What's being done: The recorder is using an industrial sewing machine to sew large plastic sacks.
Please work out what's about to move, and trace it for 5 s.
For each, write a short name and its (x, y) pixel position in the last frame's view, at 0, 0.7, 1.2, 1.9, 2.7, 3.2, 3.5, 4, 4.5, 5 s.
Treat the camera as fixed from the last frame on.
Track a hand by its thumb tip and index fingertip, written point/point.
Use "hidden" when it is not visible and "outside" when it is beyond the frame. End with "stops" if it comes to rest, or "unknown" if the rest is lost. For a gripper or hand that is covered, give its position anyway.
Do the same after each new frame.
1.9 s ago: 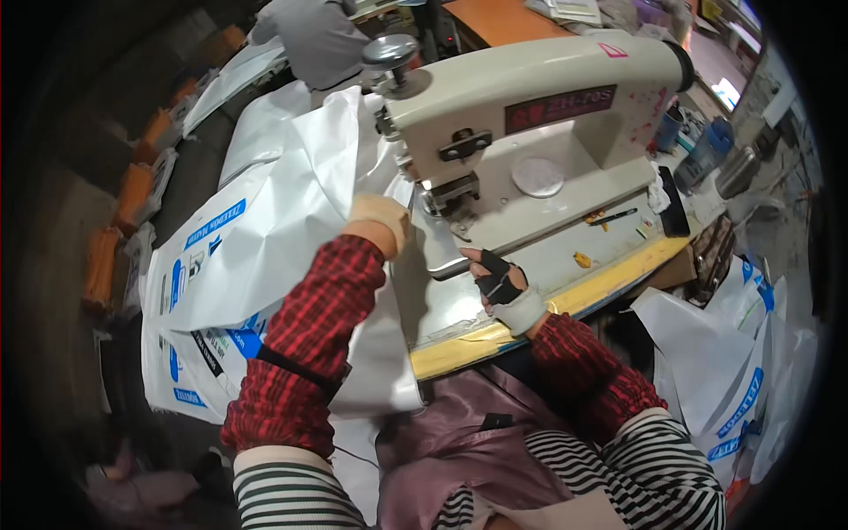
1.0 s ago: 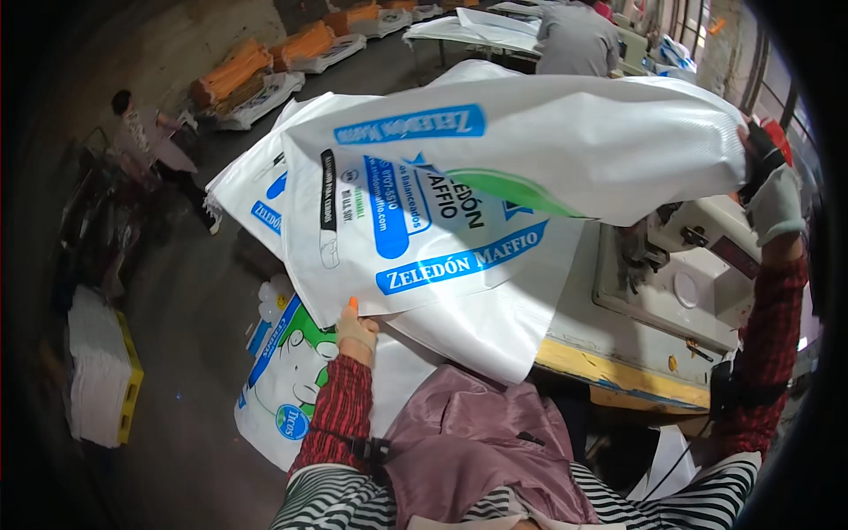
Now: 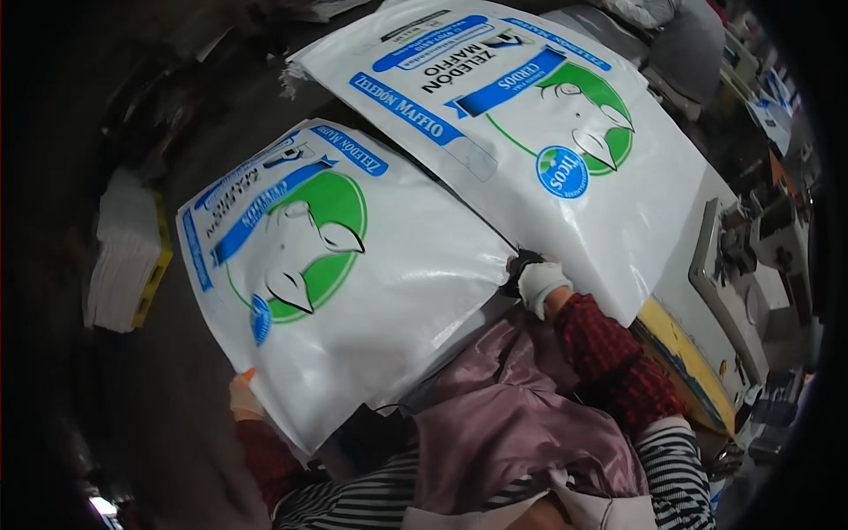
white printed plastic sack: (318, 265) (424, 267) (699, 395) stops
white printed plastic sack: (556, 126) (556, 126) (582, 132) (584, 115) (679, 208) (628, 217) (629, 200) (688, 223) (677, 204) (671, 225)
left hand: (252, 370)/(258, 364) (395, 375)/(386, 371) (656, 244)/(657, 224) (591, 129)/(590, 114) (793, 135)/(786, 141) (703, 241)/(693, 233) (672, 228)/(654, 217) (655, 448)/(646, 429) (649, 388)/(648, 368) (629, 432)/(630, 418)
right hand: (530, 294)/(526, 285) (536, 289)/(537, 282) (567, 371)/(563, 353) (678, 204)/(674, 202) (684, 336)/(673, 334) (634, 397)/(637, 385) (650, 351)/(645, 344) (670, 343)/(680, 322) (703, 283)/(711, 267) (667, 339)/(659, 338)

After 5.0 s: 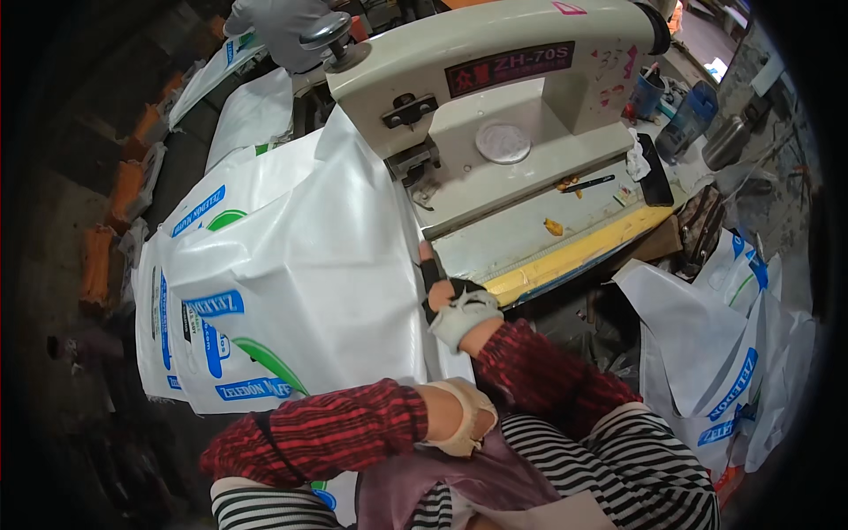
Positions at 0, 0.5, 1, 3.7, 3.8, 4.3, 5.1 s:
white printed plastic sack: (305, 285) (298, 257) (268, 240) (259, 494) (262, 484) (264, 466) (225, 444)
white printed plastic sack: (192, 225) (192, 225) (192, 225) (192, 225) (192, 225) (192, 225) (217, 294)
left hand: (460, 450)/(458, 431) (409, 430)/(407, 399) (456, 353)/(447, 346) (349, 529)/outside (349, 526)/(353, 527) (402, 503)/(388, 499) (336, 269)/(323, 269)
right hand: (436, 322)/(445, 313) (437, 326)/(435, 296) (420, 274)/(413, 221) (364, 368)/(365, 358) (366, 366)/(367, 356) (355, 362)/(350, 352) (422, 396)/(400, 385)

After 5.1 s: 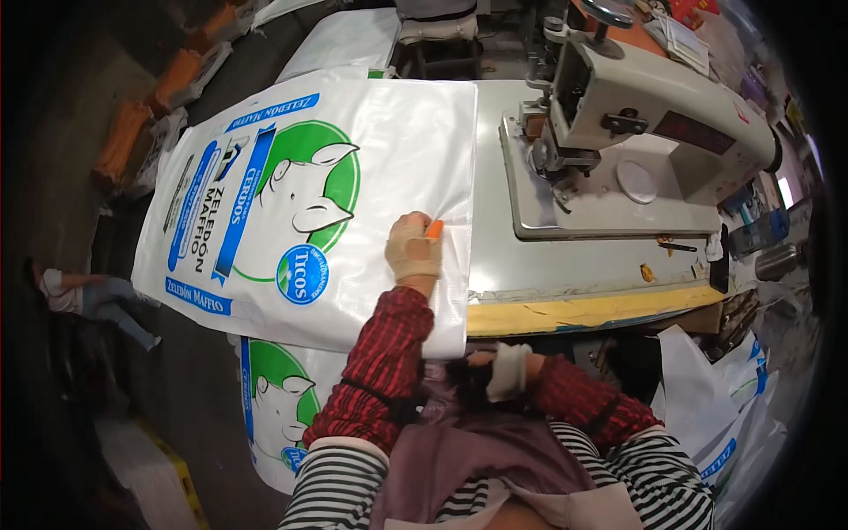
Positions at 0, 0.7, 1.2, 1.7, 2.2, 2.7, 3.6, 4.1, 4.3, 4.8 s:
white printed plastic sack: (302, 199) (296, 209) (363, 221) (410, 246) (399, 225) (427, 233) (406, 252) (421, 252) (430, 244) (444, 222)
left hand: (439, 225)/(425, 220) (214, 126)/(203, 122) (342, 53)/(332, 68) (512, 169)/(506, 158) (467, 182)/(451, 180) (522, 486)/(517, 464) (504, 451)/(502, 440) (526, 426)/(523, 406) (534, 450)/(529, 432) (534, 406)/(545, 391)
right hand: (481, 388)/(459, 369) (471, 151)/(477, 141) (547, 204)/(539, 207) (566, 354)/(564, 337) (532, 345)/(531, 341) (535, 346)/(537, 319) (523, 355)/(530, 339) (528, 360)/(535, 340) (527, 367)/(543, 352) (530, 362)/(536, 350)

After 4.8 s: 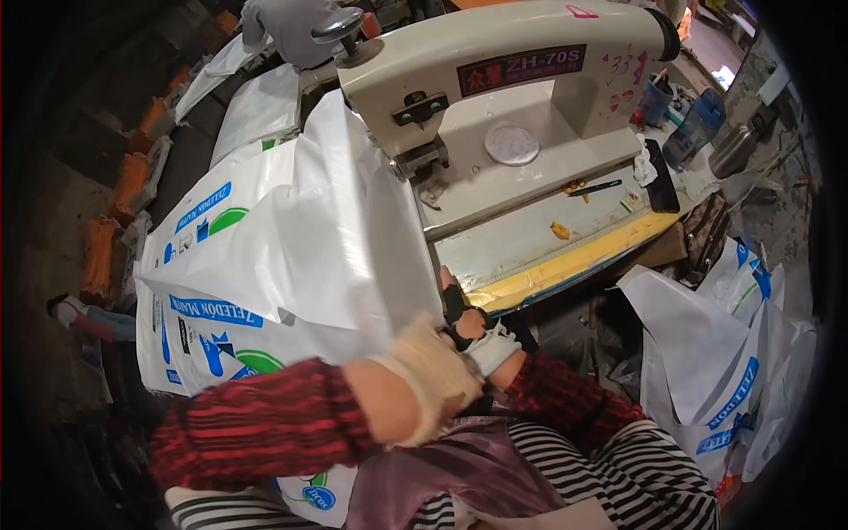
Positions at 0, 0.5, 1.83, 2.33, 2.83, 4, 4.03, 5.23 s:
white printed plastic sack: (305, 272) (299, 294) (215, 216) (248, 217) (238, 403) (290, 452) (291, 452) (307, 466)
left hand: (428, 408)/(443, 391) (458, 447)/(454, 436) (165, 284)/(151, 265) (261, 377)/(272, 379) (157, 517)/(155, 512) outside outside (283, 391)/(280, 384)
right hand: (452, 362)/(465, 347) (437, 329)/(433, 293) (256, 245)/(221, 186) unknown

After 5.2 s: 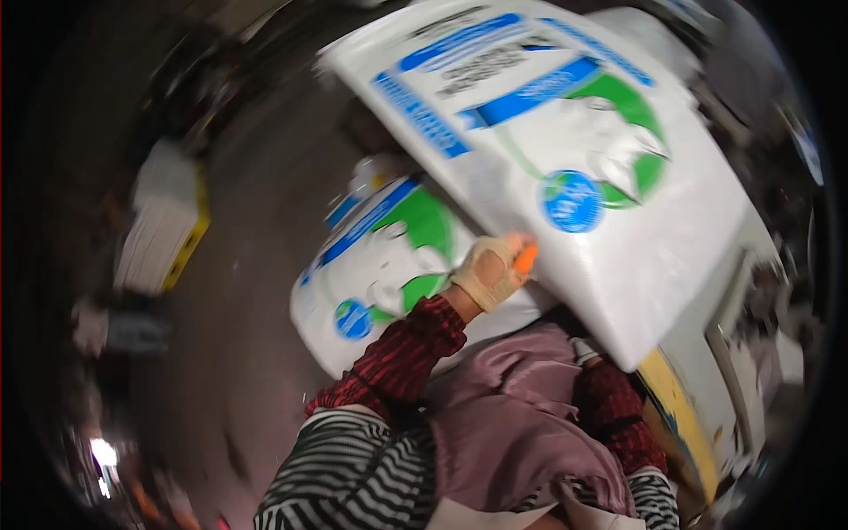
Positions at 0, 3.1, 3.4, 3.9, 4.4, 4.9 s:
white printed plastic sack: (576, 146) (605, 205) (660, 206) (646, 197) (636, 251) (641, 233)
left hand: (530, 263)/(530, 251) (702, 225)/(706, 205) (699, 327)/(683, 310) (676, 422)/(681, 402) (596, 496)/(599, 483) (656, 446)/(661, 433)
right hand: (569, 339)/(573, 333) (633, 414)/(630, 408) (712, 343)/(730, 319) (669, 395)/(698, 354) (655, 422)/(658, 405) (670, 385)/(676, 366)

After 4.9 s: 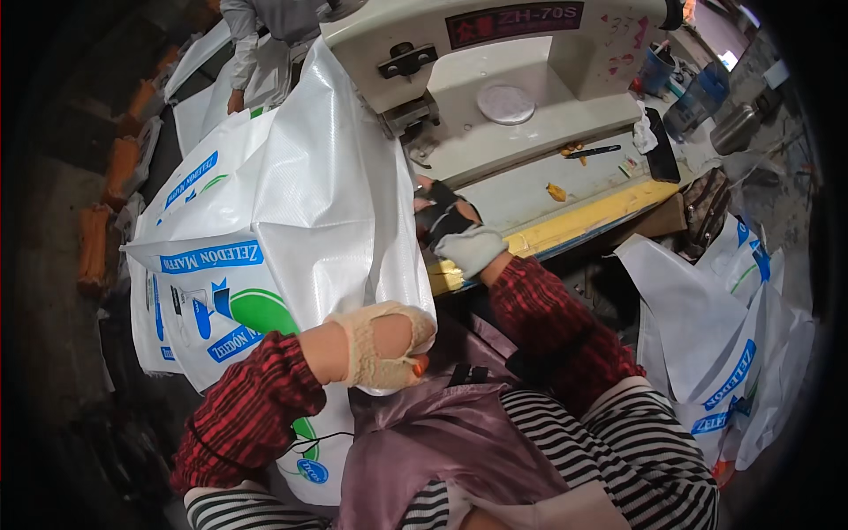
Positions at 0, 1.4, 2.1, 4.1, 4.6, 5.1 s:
white printed plastic sack: (298, 245) (289, 250) (280, 214) (220, 470) (281, 433) (307, 418)
left hand: (417, 366)/(410, 351) (445, 415)/(436, 396) (446, 282)/(440, 266) outside (353, 519)/(350, 518) (379, 482)/(367, 480)
right hand: (448, 263)/(435, 247) (428, 274)/(438, 264) (418, 210)/(410, 178) (250, 230)/(253, 224) (362, 339)/(363, 333) (382, 327)/(380, 318)

